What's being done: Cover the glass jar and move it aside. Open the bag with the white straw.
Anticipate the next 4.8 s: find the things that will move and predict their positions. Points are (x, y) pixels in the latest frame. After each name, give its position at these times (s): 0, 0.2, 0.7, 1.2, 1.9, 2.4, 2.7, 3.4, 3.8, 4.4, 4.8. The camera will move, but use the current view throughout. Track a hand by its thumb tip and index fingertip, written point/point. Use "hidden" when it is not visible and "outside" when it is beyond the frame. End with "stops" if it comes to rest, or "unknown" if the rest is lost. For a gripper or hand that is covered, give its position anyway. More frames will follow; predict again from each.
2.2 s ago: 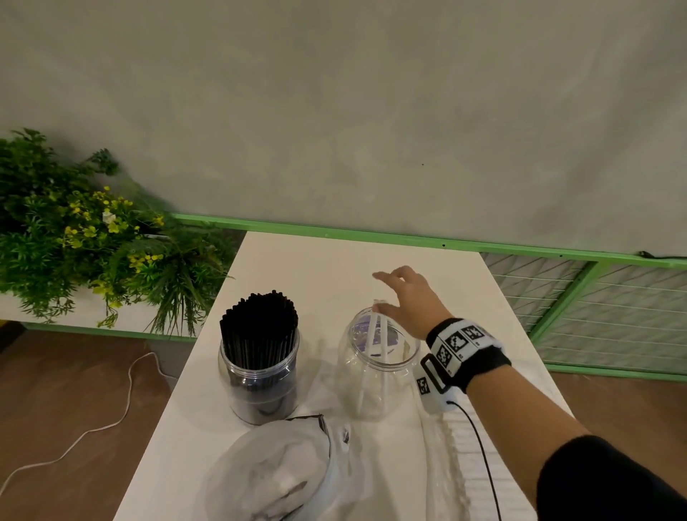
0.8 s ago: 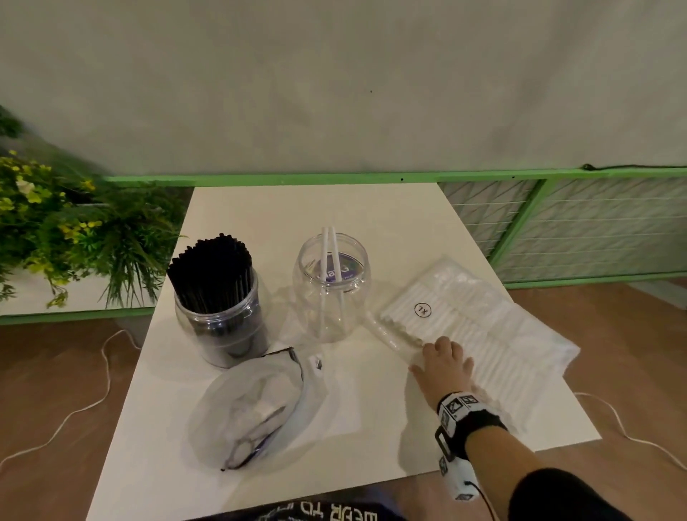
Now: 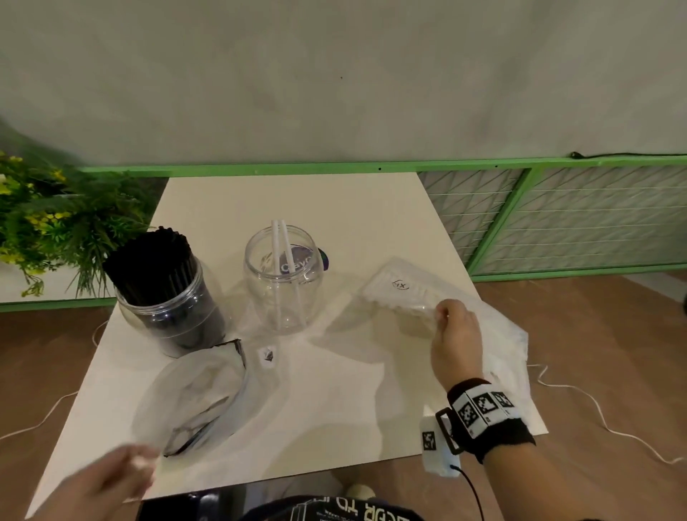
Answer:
clear plastic zip bag: hidden (455, 317) (417, 332) (395, 318) (394, 308) (396, 304) (369, 307) (376, 304) (399, 306) (418, 228) (387, 244)
large bundle of white straws: hidden (438, 306) (407, 344) (385, 326) (354, 335) (351, 332) (361, 323) (375, 318) (405, 317) (418, 234) (393, 249)

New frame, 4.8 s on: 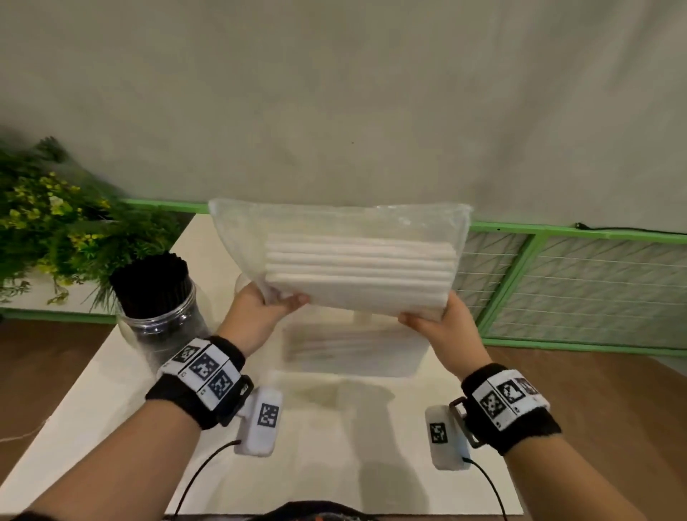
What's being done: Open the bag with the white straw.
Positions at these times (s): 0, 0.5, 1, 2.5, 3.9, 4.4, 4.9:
clear plastic zip bag: (354, 285) (355, 332) (355, 347) (369, 344) (364, 333) (343, 351) (361, 339)
large bundle of white straws: (360, 290) (357, 332) (358, 353) (363, 389) (340, 386) (335, 388) (349, 375)
left hand: (305, 296)/(301, 274) (308, 326)/(307, 302) (313, 322)/(317, 312) (294, 294)/(299, 290) (294, 290)/(297, 292) (310, 305)/(313, 300) (256, 339)/(253, 324)
right hand: (401, 319)/(414, 287) (398, 342)/(409, 312) (401, 352)/(408, 325) (462, 287)/(447, 283) (452, 277)/(468, 254) (354, 336)/(356, 343) (381, 322)/(382, 328)

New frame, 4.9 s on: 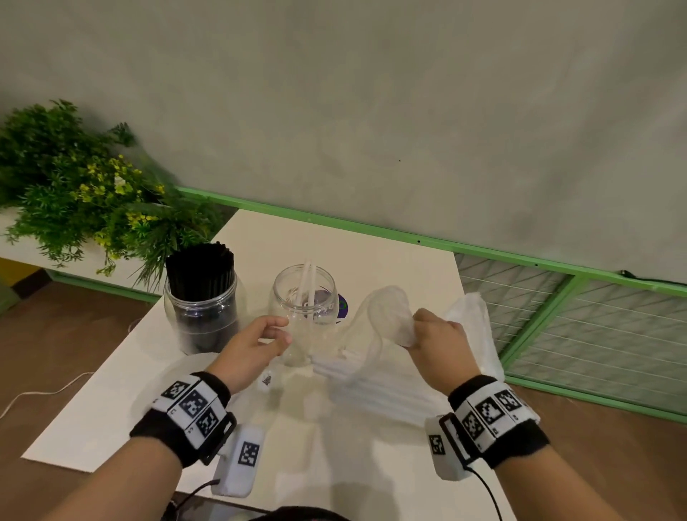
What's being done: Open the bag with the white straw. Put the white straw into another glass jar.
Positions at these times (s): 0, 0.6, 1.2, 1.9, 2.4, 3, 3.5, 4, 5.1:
clear plastic zip bag: (392, 354) (386, 346) (262, 275) (204, 332) (204, 341) (193, 355) (227, 348) (194, 384) (181, 384)
large bundle of white straws: (376, 389) (350, 372) (221, 304) (173, 339) (182, 338) (170, 346) (190, 375) (186, 367) (190, 357)
left hand: (291, 338)/(290, 323) (329, 357)/(309, 302) (184, 269)/(172, 243) (120, 299)/(139, 287) (121, 330)/(140, 312) (134, 306)/(141, 260) (212, 351)/(219, 305) (196, 329)/(212, 299) (145, 309)/(154, 300)
right hand: (413, 341)/(415, 347) (422, 320)/(412, 321) (303, 263)/(291, 263) (239, 343)/(233, 354) (230, 349)/(225, 360) (203, 365)/(220, 358) (331, 318)/(325, 286) (211, 393)/(235, 336) (208, 402)/(243, 325)

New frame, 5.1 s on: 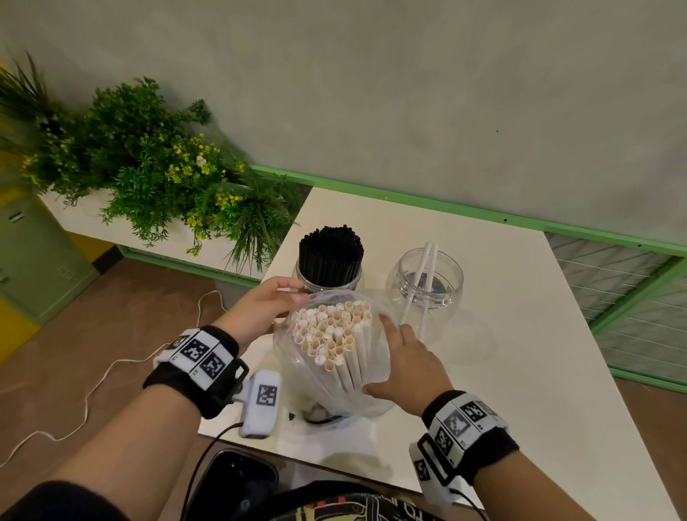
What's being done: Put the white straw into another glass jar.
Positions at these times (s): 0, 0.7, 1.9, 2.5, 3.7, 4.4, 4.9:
clear plastic zip bag: (338, 371) (342, 385) (378, 389) (391, 386) (371, 409) (364, 390) (372, 375)
large bundle of white straws: (336, 344) (340, 342) (353, 369) (361, 367) (366, 372) (357, 352) (363, 343)
left hand: (300, 297)/(305, 287) (303, 287)/(310, 271) (377, 329)/(371, 335) (386, 328)/(379, 331) (400, 338)/(384, 327) (384, 313)/(375, 309) (393, 325)/(383, 291)
right hand: (360, 388)/(382, 313) (369, 373)/(375, 353) (389, 415)/(388, 350) (405, 387)/(410, 341) (378, 413)/(386, 348) (379, 378)/(387, 360) (364, 336)/(374, 289)

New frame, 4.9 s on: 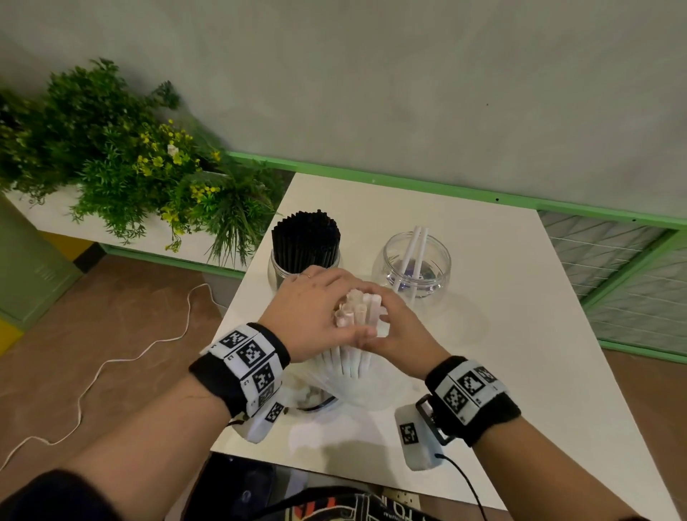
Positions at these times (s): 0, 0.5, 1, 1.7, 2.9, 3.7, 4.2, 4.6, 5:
large bundle of white straws: (349, 342) (344, 336) (333, 340) (335, 342) (330, 337) (327, 345) (326, 352) (329, 345) (330, 345)
handful of white straws: hidden (361, 326) (375, 310) (414, 245) (413, 261) stops
handful of white straws: hidden hidden hidden hidden (349, 323) (356, 326) (376, 310) (462, 190) (453, 197)
left hand: (376, 329)/(366, 289) (350, 310)/(347, 284) (352, 297)/(349, 296) (351, 293)/(349, 293) (333, 318)/(330, 280) (339, 311)/(336, 302) stops
right hand: (347, 339)/(358, 286) (344, 319)/(349, 300) (395, 268)/(404, 252) (418, 219)/(427, 213) (333, 323)/(333, 285) (343, 310)/(356, 264) (389, 259)/(382, 244) (508, 118)/(508, 93) (490, 140)/(492, 110)

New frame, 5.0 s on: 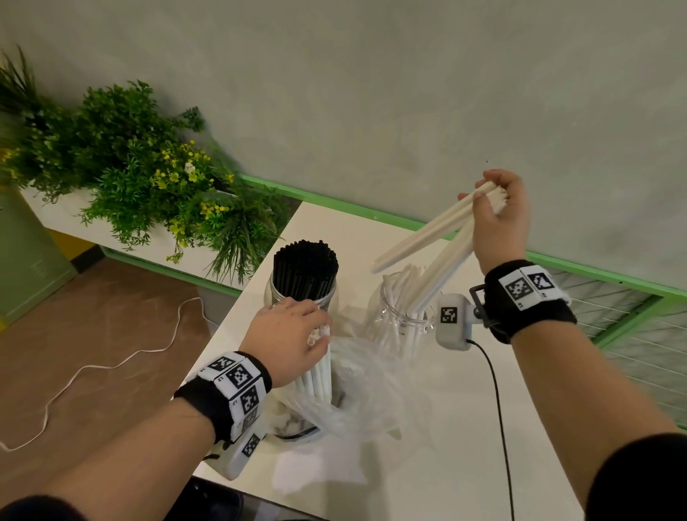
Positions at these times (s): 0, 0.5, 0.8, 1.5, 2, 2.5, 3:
handful of white straws: (445, 245) (449, 248) (435, 247) (452, 252) (437, 261) (415, 292) (413, 299)
right hand: (482, 198)/(485, 173) (486, 198)/(481, 178) (456, 200)/(447, 178) (491, 206)/(493, 181) (473, 210)/(468, 188) (418, 258)/(415, 250) (422, 270)/(423, 252)

